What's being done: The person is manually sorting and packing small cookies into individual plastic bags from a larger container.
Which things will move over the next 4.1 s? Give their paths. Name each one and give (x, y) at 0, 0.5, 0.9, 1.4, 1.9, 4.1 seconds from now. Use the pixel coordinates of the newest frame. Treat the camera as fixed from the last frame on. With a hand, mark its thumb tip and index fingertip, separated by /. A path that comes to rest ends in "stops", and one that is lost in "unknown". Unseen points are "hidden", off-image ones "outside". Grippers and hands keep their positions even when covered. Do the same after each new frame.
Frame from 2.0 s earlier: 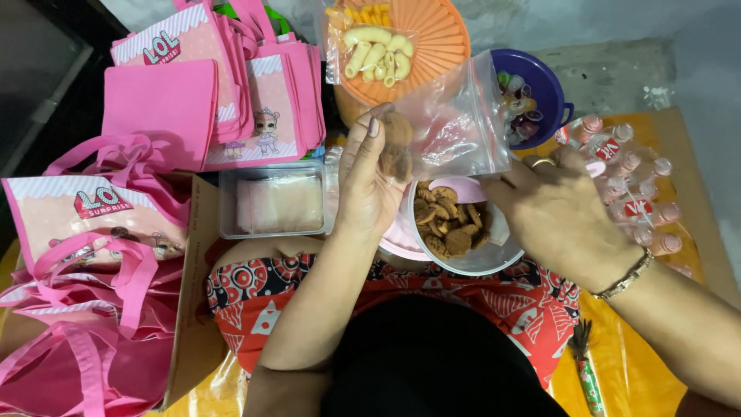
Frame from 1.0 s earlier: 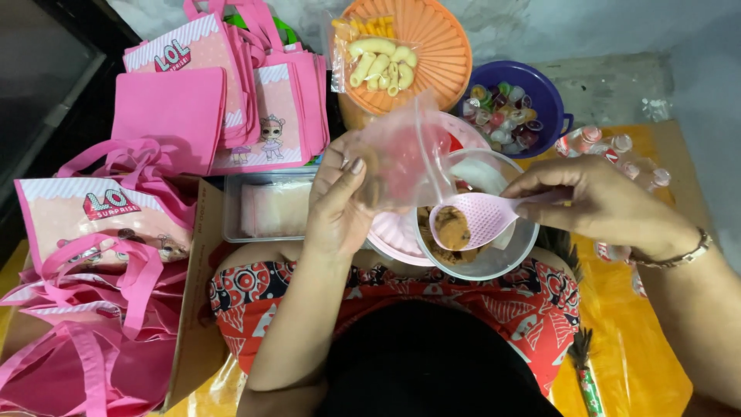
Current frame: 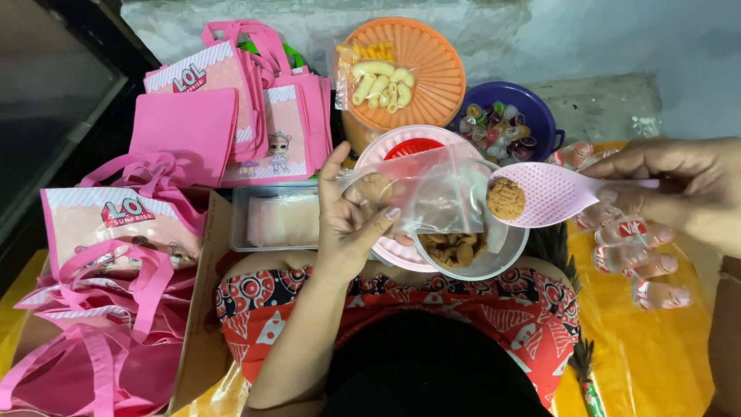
clear zip bag with cookies: (417, 195) (407, 190) (418, 207) (423, 209) (419, 191) (397, 196)
pink plastic rice paddle: (562, 192) (546, 193) (533, 176) (513, 193) (495, 169) (598, 150)
small round brown cookie: (506, 198) (485, 204) (475, 186) (490, 203) (472, 178) (398, 211)
left hand: (395, 213)/(344, 149) (373, 202)/(376, 190) (382, 212)/(392, 201) (402, 229)/(386, 175) (391, 201)/(372, 161) (372, 223)/(367, 202)
right hand: (603, 205)/(585, 172) (588, 199)/(565, 167) (574, 180)/(556, 150) (554, 198)/(525, 172) (526, 168)/(509, 156) (640, 165)/(631, 153)

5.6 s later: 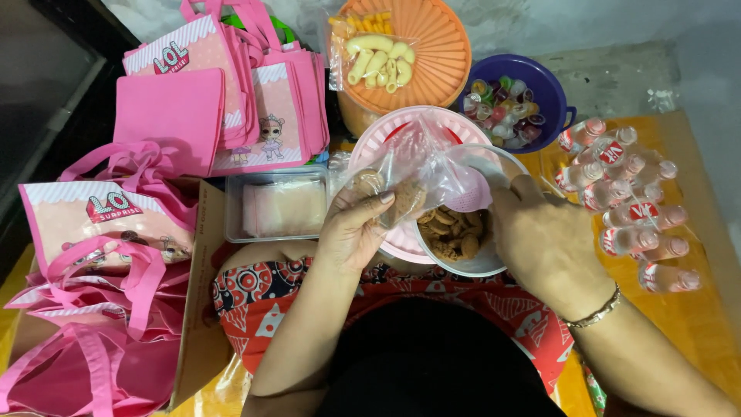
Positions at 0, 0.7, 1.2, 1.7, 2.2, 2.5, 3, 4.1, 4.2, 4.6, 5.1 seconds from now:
clear zip bag with cookies: (408, 176) (448, 190) (456, 196) (456, 196) (451, 191) (452, 193) (455, 193) (449, 193) (441, 191) (398, 179) (429, 224)
pink plastic rice paddle: (472, 189) hidden hidden hidden hidden hidden hidden (486, 204) (484, 200) (538, 194) (573, 221)
small round brown cookie: (410, 195) (433, 199) (440, 204) (443, 203) (435, 200) (438, 200) (439, 202) (434, 201) (427, 196) hidden hidden
small round brown cookie: hidden hidden hidden hidden hidden hidden hidden hidden hidden (492, 193) (519, 229)
small round brown cookie: hidden hidden hidden hidden hidden hidden hidden hidden hidden (491, 174) (512, 207)
left hand: (391, 201)/(382, 192) (419, 215)/(417, 196) (424, 218)/(427, 199) (426, 218)/(427, 203) (420, 213)/(426, 195) (423, 215)/(424, 198) (428, 214)/(426, 197) (422, 213)/(417, 203) (412, 211)/(410, 191) (378, 203)/(370, 189) (397, 221)/(404, 218)
right hand: (498, 205)/(490, 177) (507, 219)/(505, 202) (517, 216)/(512, 209) (511, 225)/(525, 215) (514, 227)/(530, 231) (514, 228)/(521, 227) (508, 225)/(516, 231) (512, 215)/(507, 207) (512, 215)/(502, 200) (577, 219)/(562, 198) (621, 247)/(604, 209)

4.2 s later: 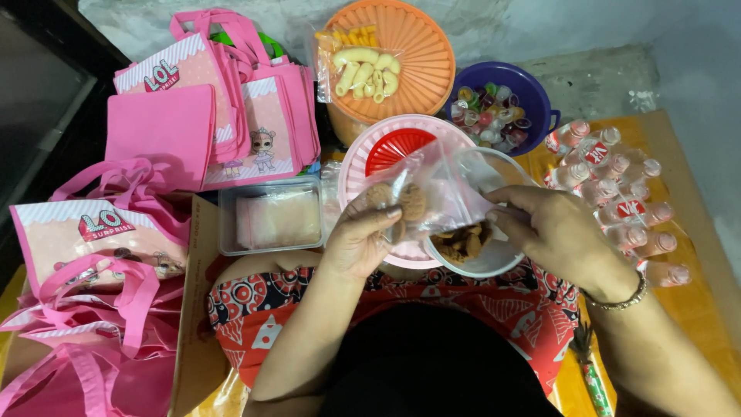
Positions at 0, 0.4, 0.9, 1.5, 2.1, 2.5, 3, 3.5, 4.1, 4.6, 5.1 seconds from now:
clear zip bag with cookies: (426, 197) (384, 187) (416, 230) (409, 231) (414, 229) (407, 220) (412, 220) (417, 204) (421, 196) (415, 193) (421, 205)
pink plastic rice paddle: (469, 204) (520, 197) (555, 222) (537, 217) (501, 220) (487, 197) (482, 200) (482, 174) (473, 155) (470, 137) (499, 142)
small round brown cookie: hidden (476, 197) (504, 232) (490, 232) (477, 236) (451, 216) (410, 259) hidden hidden hidden hidden
small round brown cookie: hidden (474, 179) (496, 210) (482, 210) (475, 215) (458, 193) (455, 201) (455, 174) (435, 167) (420, 183) hidden
left hand: (398, 217)/(396, 198) (366, 211)/(357, 198) (385, 228)/(391, 225) (381, 228)/(392, 222) (399, 234)/(404, 204) (390, 237)/(396, 194) (395, 241)/(398, 192) (409, 232)/(395, 182) (398, 227)/(399, 202) (394, 230)/(406, 176) (401, 232)/(402, 192)
right hand: (497, 218)/(487, 204) (557, 220)/(542, 200) (600, 245)/(582, 209) (591, 241)/(563, 205) (543, 229)/(520, 207) (528, 202)/(505, 178) (520, 206)/(503, 186) (531, 177)/(509, 162) (506, 136)/(505, 143) (496, 128)/(507, 138) (533, 142)/(527, 135)

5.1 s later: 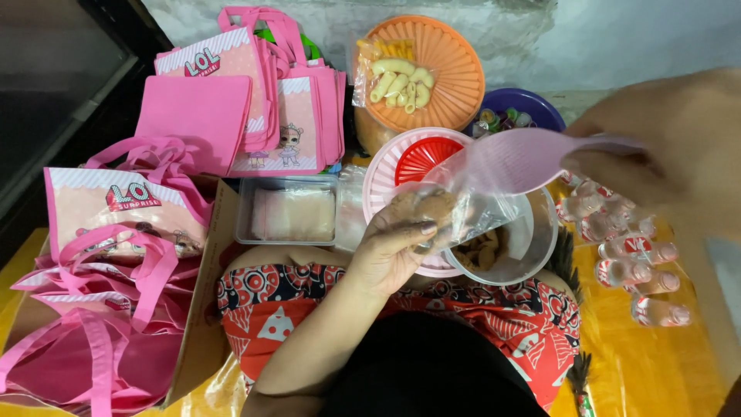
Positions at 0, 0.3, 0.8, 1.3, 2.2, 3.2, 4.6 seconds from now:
clear zip bag with cookies: (454, 208) (453, 198) (469, 218) (472, 224) (463, 224) (452, 217) (414, 187)
pink plastic rice paddle: (538, 156) (575, 156) (550, 201) (534, 194) (501, 211) (486, 238) (548, 170)
left hand: (432, 233)/(436, 194) (437, 246)/(428, 193) (450, 229)/(456, 212) (453, 245)/(450, 206) (446, 238)/(444, 194) (433, 217)/(437, 198) (395, 214)/(397, 185)
right hand: (573, 160)/(566, 152) (608, 200)/(601, 143) (537, 246)/(535, 211) (509, 220)/(522, 171) (517, 231)/(511, 158) (516, 252)/(504, 148) (578, 222)/(577, 187)

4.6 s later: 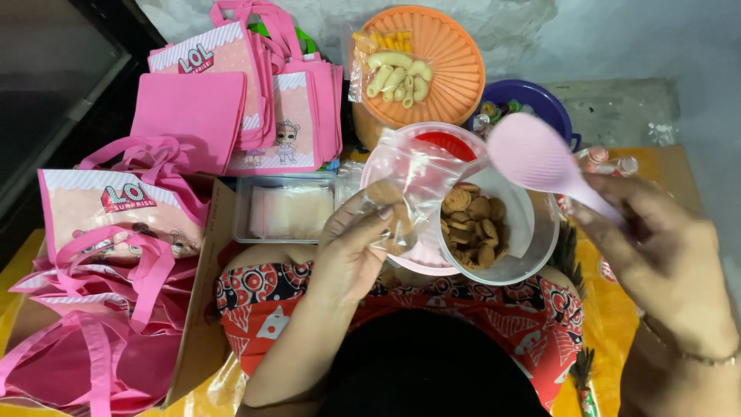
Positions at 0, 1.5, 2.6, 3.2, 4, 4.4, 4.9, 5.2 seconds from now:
clear zip bag with cookies: (411, 188) (438, 201) (435, 212) (422, 199) (433, 214) (436, 202) (448, 210) (443, 212)
pink plastic rice paddle: (550, 168) (497, 216) (501, 254) stops
left hand: (391, 215)/(393, 185) (422, 245)/(406, 187) (426, 258)/(419, 219) (419, 245)/(408, 216) (410, 233)/(411, 198) (434, 250)/(424, 206) (432, 243)/(419, 211) (432, 242)/(421, 211)
right hand: (580, 223)/(580, 186) (514, 250)/(518, 219) (474, 205)/(480, 205) (462, 196)/(448, 191) (443, 215)/(423, 198) (446, 208)/(431, 194) (449, 217)/(425, 187) (454, 218)/(434, 194)

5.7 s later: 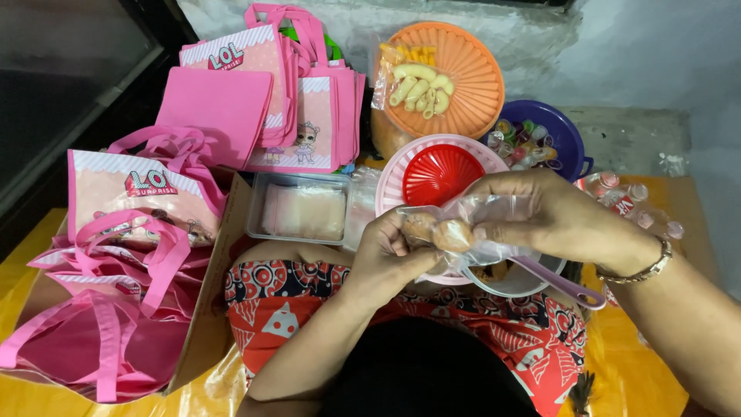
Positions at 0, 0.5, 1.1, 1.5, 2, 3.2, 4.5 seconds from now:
clear zip bag with cookies: (465, 229) (475, 237) (476, 244) (472, 243) (460, 226) (466, 231) (472, 244)
left hand: (442, 257)/(441, 219) (448, 247)/(443, 224) (454, 257)/(440, 209) (451, 251)/(434, 222) (440, 237)/(419, 198) (456, 251)/(434, 205) (475, 282)/(461, 259)
right hand: (477, 237)/(455, 211) (477, 251)/(464, 229) (475, 258)/(461, 241) (486, 248)/(463, 236) (476, 257)/(463, 245) (498, 240)/(513, 253) (497, 286)/(490, 260)

